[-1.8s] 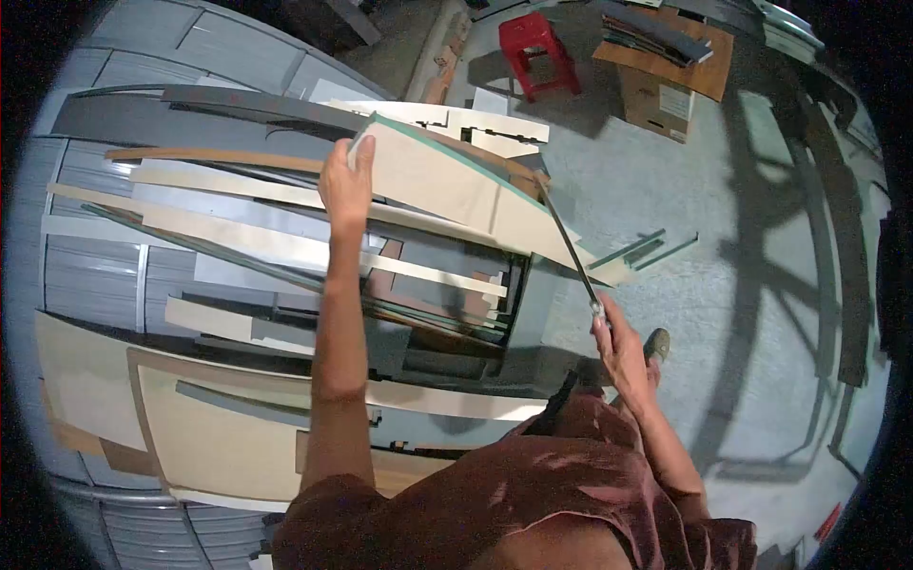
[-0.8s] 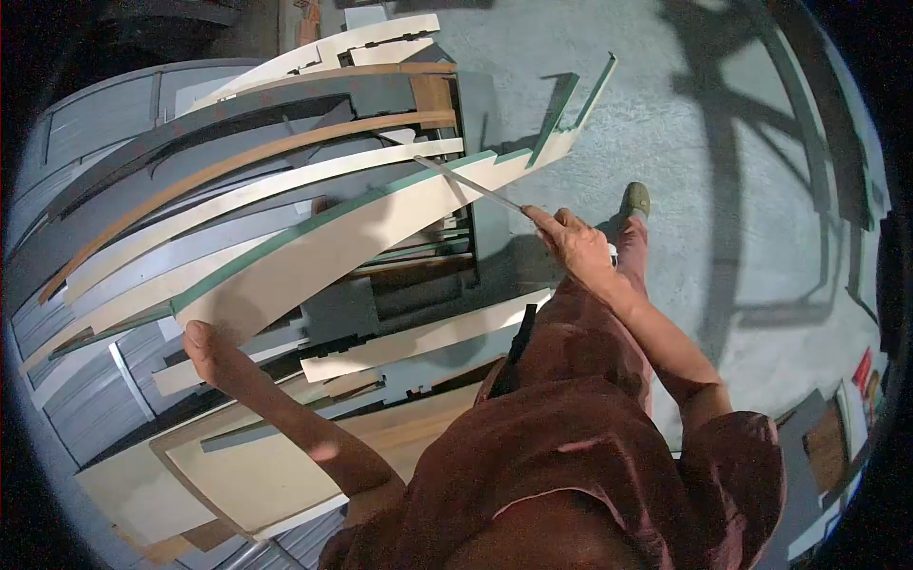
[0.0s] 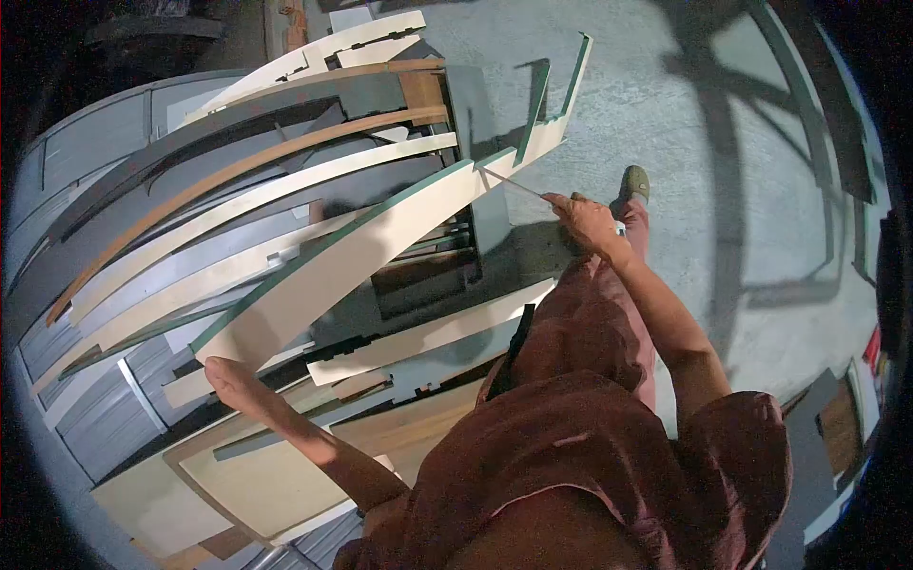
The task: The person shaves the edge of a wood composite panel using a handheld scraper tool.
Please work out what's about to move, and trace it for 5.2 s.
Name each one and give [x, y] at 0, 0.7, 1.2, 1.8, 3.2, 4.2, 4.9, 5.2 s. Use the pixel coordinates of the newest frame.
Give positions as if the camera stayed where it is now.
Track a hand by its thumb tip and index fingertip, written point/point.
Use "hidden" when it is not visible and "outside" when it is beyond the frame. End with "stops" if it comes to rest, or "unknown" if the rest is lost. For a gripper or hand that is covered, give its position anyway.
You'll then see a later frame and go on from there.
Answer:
cream green-edged panel with two prongs: [388, 232] [396, 227] [401, 224] [402, 212] [404, 175] [400, 185] [397, 196] [397, 197]
long metal scraper file: [521, 187] [546, 164] [540, 184] [554, 166] [574, 127] stops
left hand: [209, 364]/[220, 351] [213, 366]/[214, 356] [211, 361]/[209, 354] [196, 349]/[195, 341] [155, 242]/[184, 259] [188, 241]/[202, 263] [186, 263]/[210, 279] [189, 262]/[214, 279]
right hand: [560, 210]/[551, 194] [566, 183]/[566, 184] [558, 196]/[558, 205] [587, 185]/[577, 175] [588, 134]/[583, 128] [579, 144]/[577, 139] stops

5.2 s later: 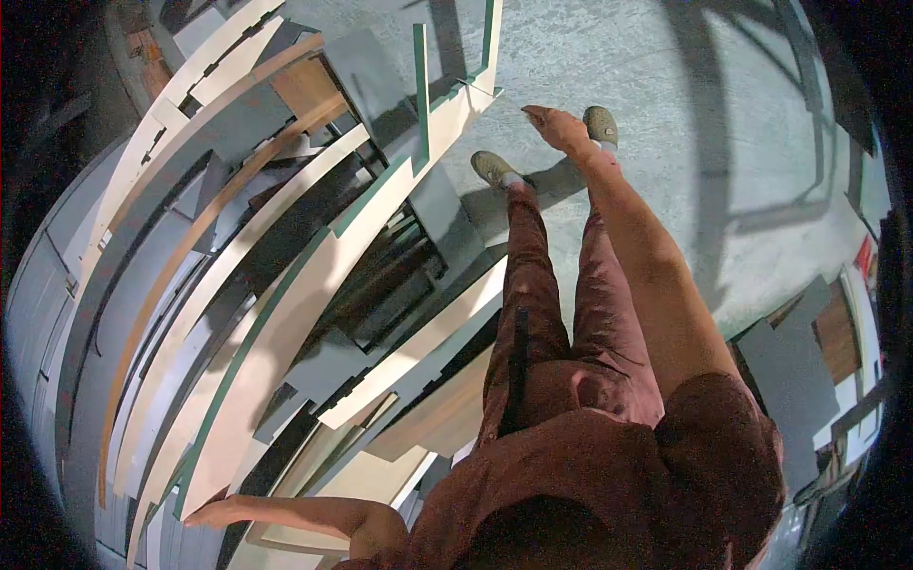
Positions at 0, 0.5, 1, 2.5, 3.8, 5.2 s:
cream green-edged panel with two prongs: [310, 288] [311, 288] [317, 288] [320, 266] [334, 258] outside
long metal scraper file: [506, 103] [509, 96] [516, 86] outside [520, 101] [104, 481]
left hand: [186, 518]/[204, 492] [184, 517]/[199, 490] [177, 514]/[194, 494] [147, 497]/[150, 497] [147, 482]/[159, 476] outside
right hand: [533, 119]/[527, 110] [536, 109]/[530, 100] [540, 100]/[532, 91] outside [537, 110]/[546, 118] [221, 501]/[188, 421]

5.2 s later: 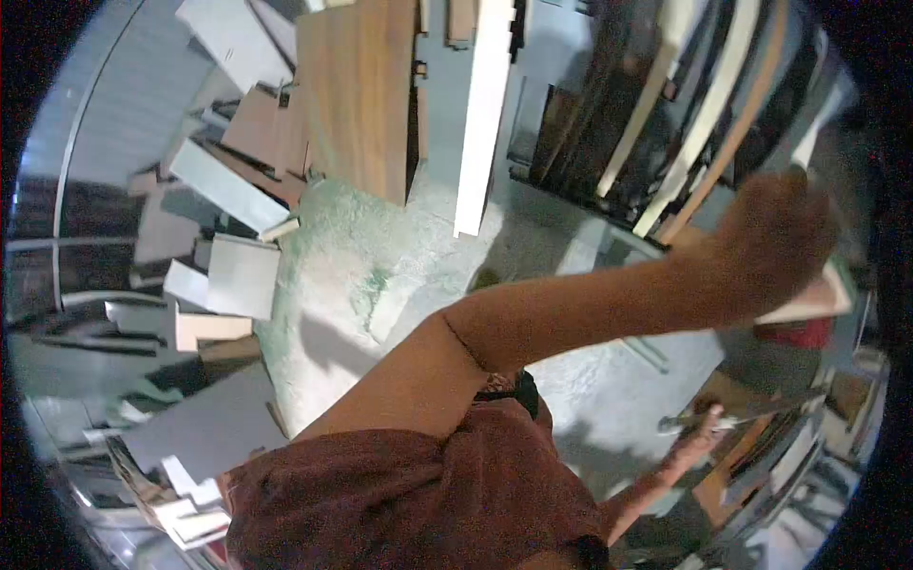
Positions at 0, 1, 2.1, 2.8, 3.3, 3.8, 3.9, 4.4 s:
cream green-edged panel with two prongs: [799, 304] [316, 113] [307, 90] [403, 67] [449, 59] [462, 70] [474, 69] [463, 77]
long metal scraper file: [749, 413] outside [328, 43] [558, 343] [618, 289] [634, 292] [634, 300] [617, 314]
left hand: [814, 277]/[798, 232] outside [263, 27]/[258, 9] outside outside outside outside [418, 247]/[415, 247]
right hand: [709, 407]/[713, 398] [453, 67]/[490, 28] [303, 66]/[325, 63] [528, 361]/[532, 360] [589, 312]/[591, 314] [613, 306]/[607, 313] [607, 313]/[606, 319] [593, 338]/[587, 345]

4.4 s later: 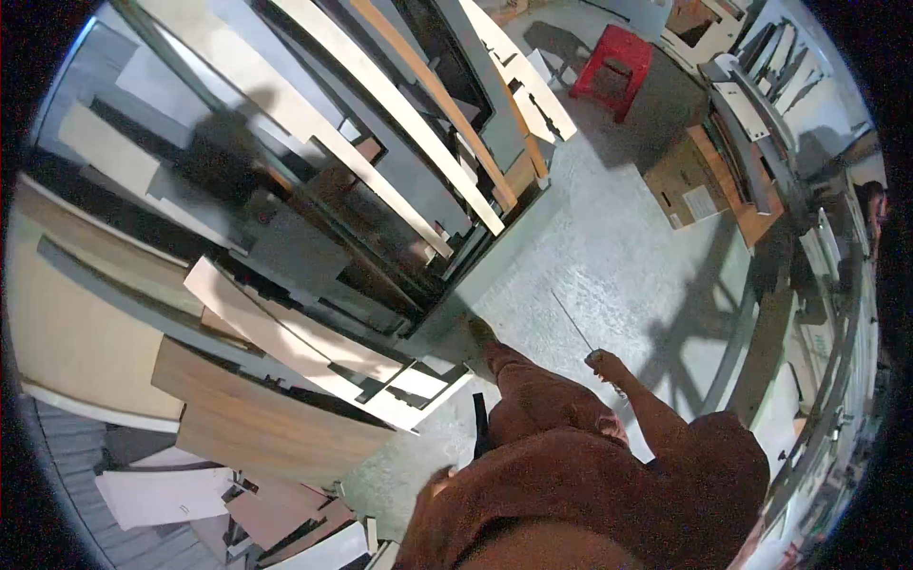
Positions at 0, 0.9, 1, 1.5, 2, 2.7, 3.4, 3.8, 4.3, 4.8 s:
long metal scraper file: [575, 325] [626, 333] [640, 326] [677, 260] [648, 229] [589, 69] outside outside outside outside
cream green-edged panel with small notches: [525, 71] [525, 71] [525, 71] [525, 71] [525, 71] [525, 71] [525, 71] [469, 15] outside outside
left hand: [451, 470]/[449, 470] [482, 453]/[474, 454] [488, 434]/[480, 435] [559, 305]/[549, 302] [497, 264]/[477, 262] outside outside outside outside outside
right hand: [587, 359]/[590, 362] [632, 363]/[633, 364] [646, 354]/[646, 357] [681, 285]/[680, 291] [656, 256]/[659, 261] [601, 93]/[600, 95] outside outside outside outside

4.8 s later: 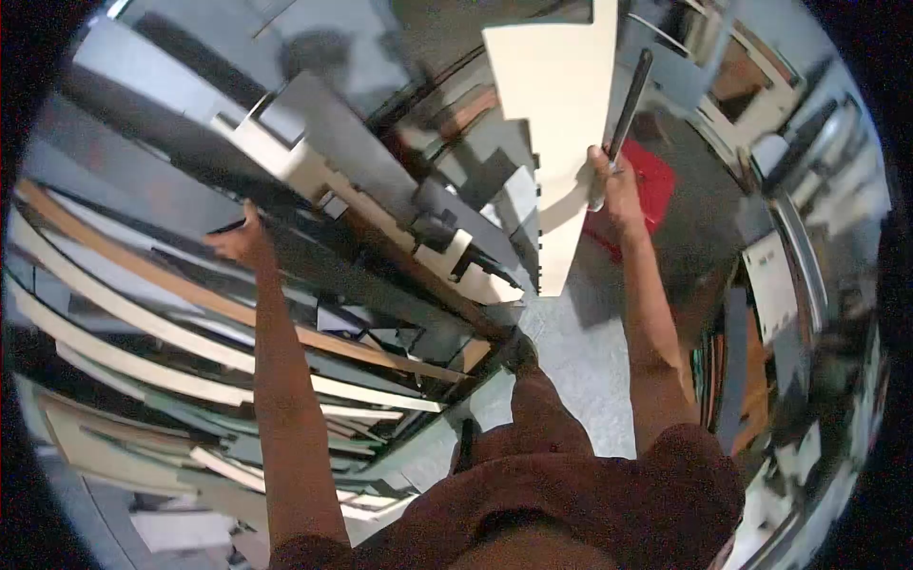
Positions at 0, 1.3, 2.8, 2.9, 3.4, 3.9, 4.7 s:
long metal scraper file: [626, 114] outside outside outside outside [519, 553] [544, 469]
cream green-edged panel with small notches: [564, 128] [518, 561] outside outside outside outside [509, 522]
left hand: [250, 200]/[207, 237] outside outside outside outside outside outside
right hand: [592, 152]/[586, 155] outside outside outside outside [517, 569]/[528, 561] [544, 485]/[547, 477]

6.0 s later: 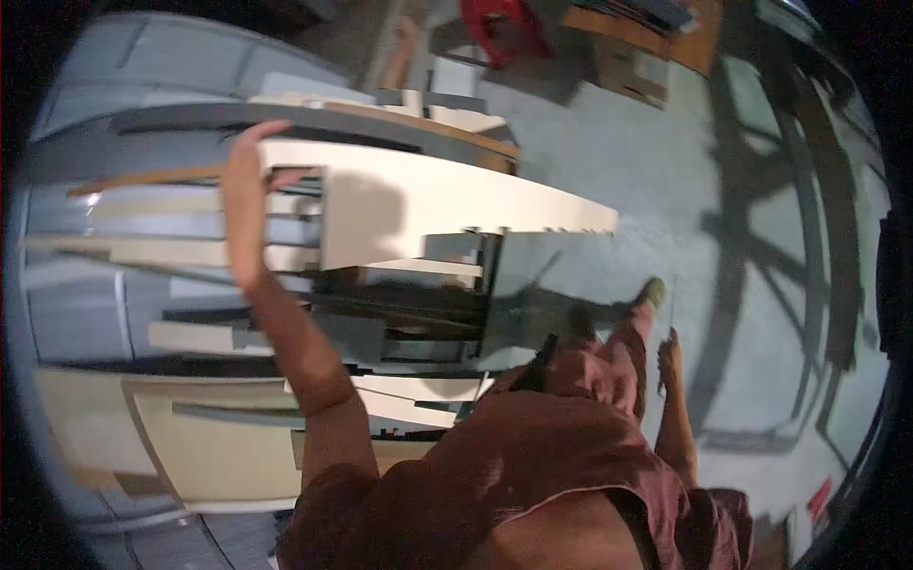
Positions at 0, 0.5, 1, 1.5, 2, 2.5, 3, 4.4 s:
long metal scraper file: [672, 306] [654, 275] [667, 275] [677, 279] [586, 192] [355, 246] [386, 157] [521, 155]
cream green-edged panel with small notches: [421, 199] [417, 195] [453, 163] [544, 167] [485, 102] [464, 169] [415, 117] [426, 158]
left hand: [247, 139]/[277, 124] [261, 114]/[281, 113] [266, 73]/[297, 49] [291, 48]/[365, 32] [254, 53]/[297, 69] [233, 149]/[270, 139] [244, 112]/[274, 129] [236, 159]/[268, 169]
right hand: [663, 343]/[670, 328] [646, 325]/[653, 309] [658, 327]/[667, 310] [667, 327]/[675, 309] [611, 307]/[610, 252] [467, 362]/[438, 291] [579, 241]/[479, 178] [576, 199]/[552, 166]

